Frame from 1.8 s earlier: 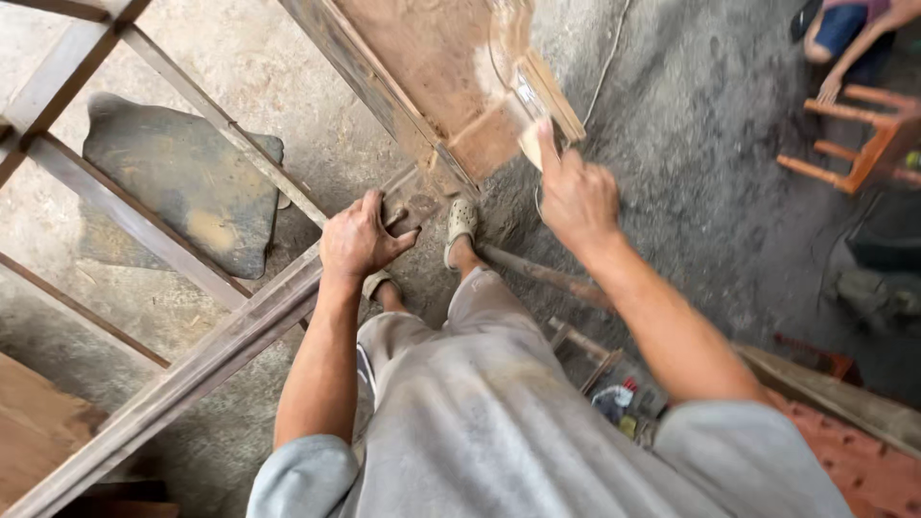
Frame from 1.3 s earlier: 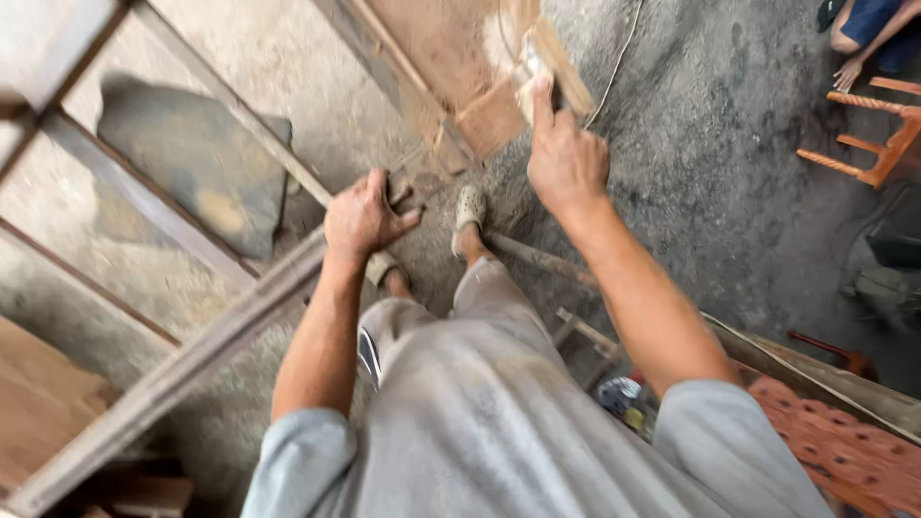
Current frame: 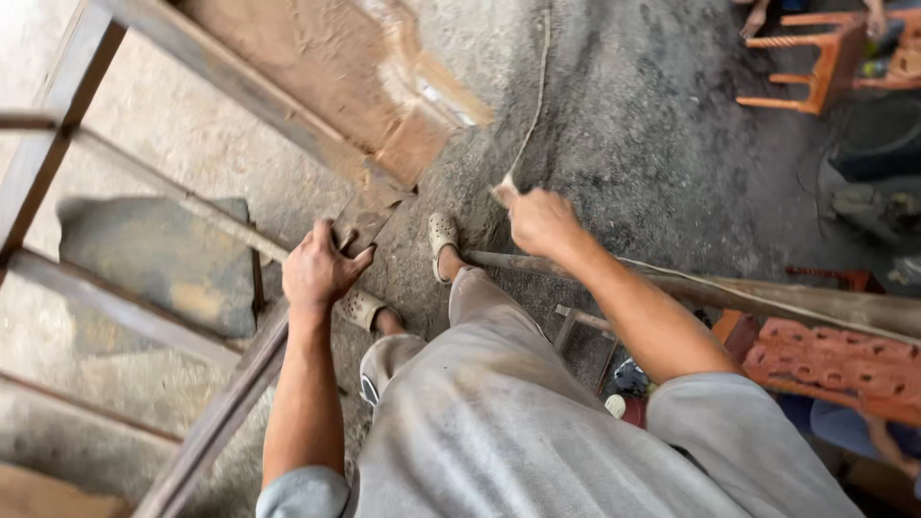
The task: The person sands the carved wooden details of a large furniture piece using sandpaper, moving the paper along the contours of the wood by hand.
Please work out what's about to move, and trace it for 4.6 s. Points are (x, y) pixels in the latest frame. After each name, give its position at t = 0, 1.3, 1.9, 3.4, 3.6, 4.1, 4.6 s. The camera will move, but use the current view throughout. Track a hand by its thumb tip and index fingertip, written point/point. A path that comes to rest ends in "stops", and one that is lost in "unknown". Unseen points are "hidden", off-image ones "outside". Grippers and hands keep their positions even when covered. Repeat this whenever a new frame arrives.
folded piece of sandpaper: (505, 191) (518, 192) (502, 256) (469, 138) (429, 125) (429, 118) (448, 150)
left hand: (373, 251)/(331, 236) (499, 196)/(496, 190) (480, 234)/(485, 222) (437, 22)/(407, 33) (428, 37)/(407, 41) (426, 40)/(401, 42) (442, 48)/(400, 42)
right hand: (509, 216)/(497, 191) (523, 212)/(499, 217) (498, 276)/(490, 254) (471, 160)/(456, 107) (450, 152)/(437, 103) (441, 141)/(447, 105) (450, 149)/(443, 102)

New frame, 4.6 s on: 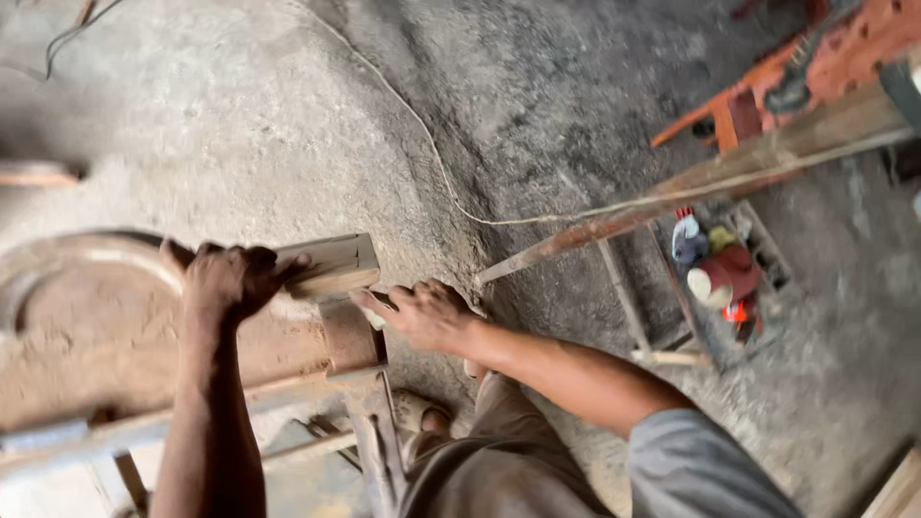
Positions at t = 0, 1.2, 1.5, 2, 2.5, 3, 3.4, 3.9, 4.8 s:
folded piece of sandpaper: (374, 305) (348, 288) (366, 299) (339, 310) (357, 293) (311, 303) (301, 304) (356, 283) (380, 302)
left hand: (299, 251)/(272, 268) (299, 249)/(277, 255) (299, 257)/(276, 265) (297, 255)/(282, 262) (275, 246)/(272, 263) (264, 241)/(263, 250) (261, 246)/(266, 240) (265, 234)/(256, 241) (266, 252)/(267, 234)
right hand: (375, 301)/(337, 285) (377, 296)/(343, 281) (380, 297)/(332, 287) (361, 305)/(343, 289) (369, 293)/(328, 283) (348, 304)/(307, 284) (340, 304)/(308, 279) (392, 292)/(354, 270) (399, 297)/(358, 281)

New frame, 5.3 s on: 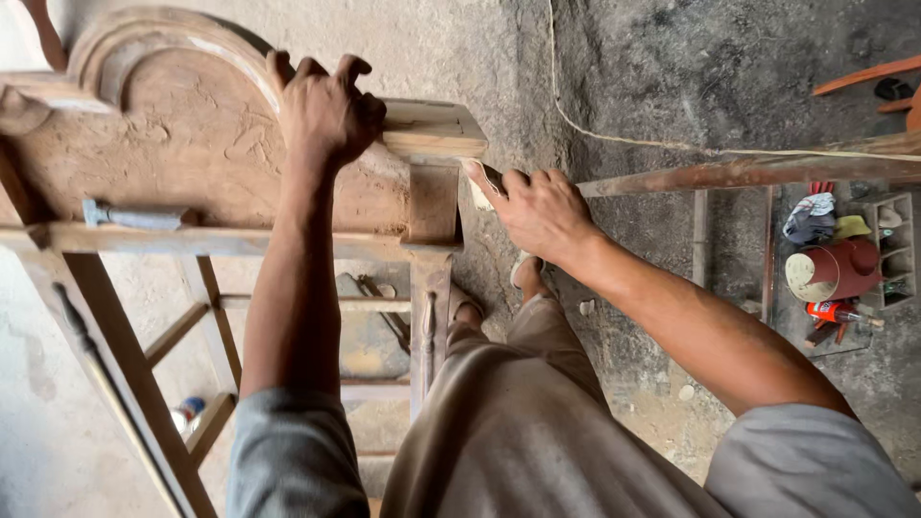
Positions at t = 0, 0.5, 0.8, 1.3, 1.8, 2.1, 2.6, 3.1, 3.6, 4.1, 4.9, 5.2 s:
folded piece of sandpaper: (479, 181) (486, 182) (484, 187) (547, 173) (531, 161) (546, 159) (587, 254) (450, 288) (389, 343) (360, 217) (461, 179) (449, 181)
left hand: (366, 94)/(364, 65) (365, 85)/(365, 55) (372, 91)/(367, 64) (371, 87)/(369, 59) (362, 72)/(363, 58) (369, 74)/(363, 53) (418, 164)/(403, 114) (466, 310)/(415, 282) (397, 361)/(386, 307) (360, 224)/(357, 200) (462, 182)/(449, 170) (469, 174)/(458, 166)
right hand: (514, 199)/(469, 161) (508, 201)/(483, 158) (510, 203)/(477, 162) (544, 193)/(526, 156) (548, 200)/(518, 154) (564, 185)/(549, 163) (587, 272)/(587, 279) (488, 335)/(450, 307) (408, 316)/(402, 311) (346, 177)/(314, 172) (248, 91)/(256, 81) (256, 83)/(264, 75)

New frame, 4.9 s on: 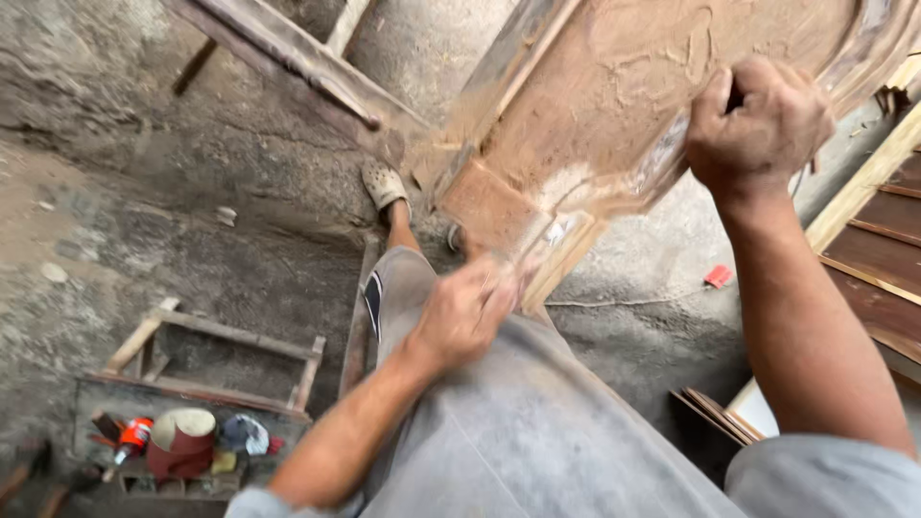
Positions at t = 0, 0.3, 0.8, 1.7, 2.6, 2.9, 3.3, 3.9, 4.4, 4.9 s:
folded piece of sandpaper: (512, 273) (518, 259) (510, 305) (502, 304) (511, 315) (508, 319) (533, 259) (511, 302) (549, 258) (503, 313)
left hand: (512, 276)/(527, 263) (516, 290)/(525, 275) (512, 298)/(524, 284) (513, 299)/(526, 289) (522, 305)/(535, 282) (516, 316)/(529, 290) (550, 276)/(544, 264) (531, 297)/(541, 268) (558, 275)/(556, 260) (496, 317)/(497, 318)
right hand: (740, 92)/(740, 109) (735, 104)/(732, 118) (730, 97)/(724, 113) (723, 116)/(723, 125) (722, 105)/(718, 116) (722, 96)/(722, 103) (725, 103)/(725, 114) (728, 92)/(728, 103) (736, 89)/(731, 105) (728, 106)/(722, 123)

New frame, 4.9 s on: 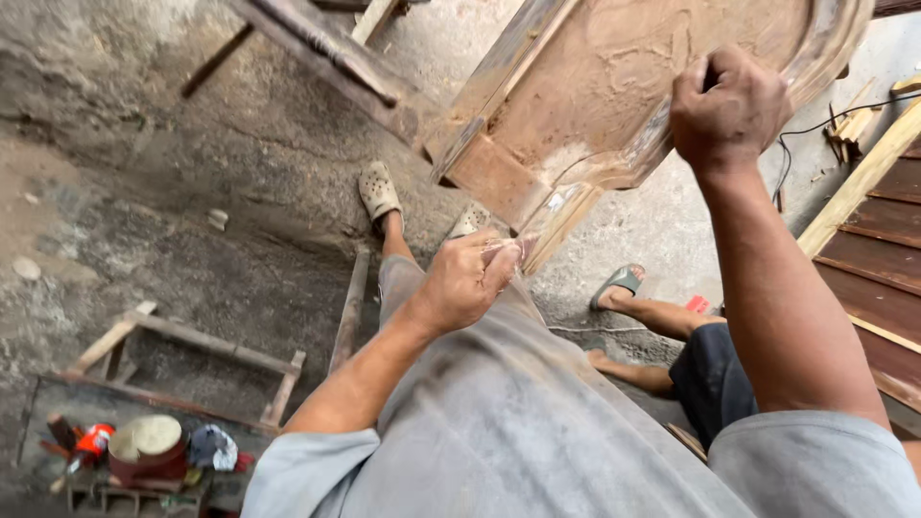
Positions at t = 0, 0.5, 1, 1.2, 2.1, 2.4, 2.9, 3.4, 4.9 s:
folded piece of sandpaper: (509, 250) (529, 225) (517, 250) (563, 192) (522, 249) (524, 233) (516, 234) (506, 254) (501, 281)
left hand: (504, 251)/(503, 259) (528, 237)/(532, 235) (529, 253)/(538, 232) (572, 206)/(555, 202) (538, 249)/(545, 226) (531, 245)/(535, 232) (520, 230)/(521, 242) (521, 240)/(525, 249) (514, 273)/(506, 265)
right hand: (713, 76)/(708, 92) (714, 73)/(708, 83) (706, 62)/(706, 69) (708, 55)/(710, 63) (705, 68)/(707, 73) (715, 61)/(715, 69) (720, 69)/(721, 80) (723, 61)/(720, 68) (717, 60)/(715, 71)

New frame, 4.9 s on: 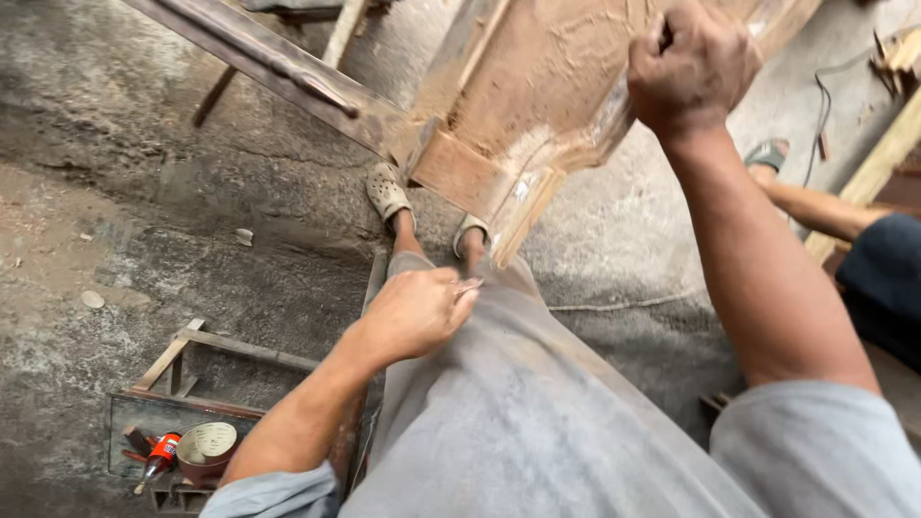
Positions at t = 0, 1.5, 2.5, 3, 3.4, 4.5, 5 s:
folded piece of sandpaper: (468, 286) (470, 290) (479, 236) (501, 206) (549, 169) (502, 280) (450, 223)
left hand: (478, 278)/(474, 270) (487, 257)/(495, 227) (489, 250)/(471, 250) (499, 222)/(500, 224) (553, 183)/(554, 170) (509, 272)/(488, 280) (451, 230)/(458, 234)
right hand: (664, 40)/(665, 51) (675, 43)/(672, 56) (677, 39)/(673, 57) (685, 30)/(679, 50) (674, 40)/(672, 52) (670, 40)/(671, 56) (682, 35)/(685, 42)

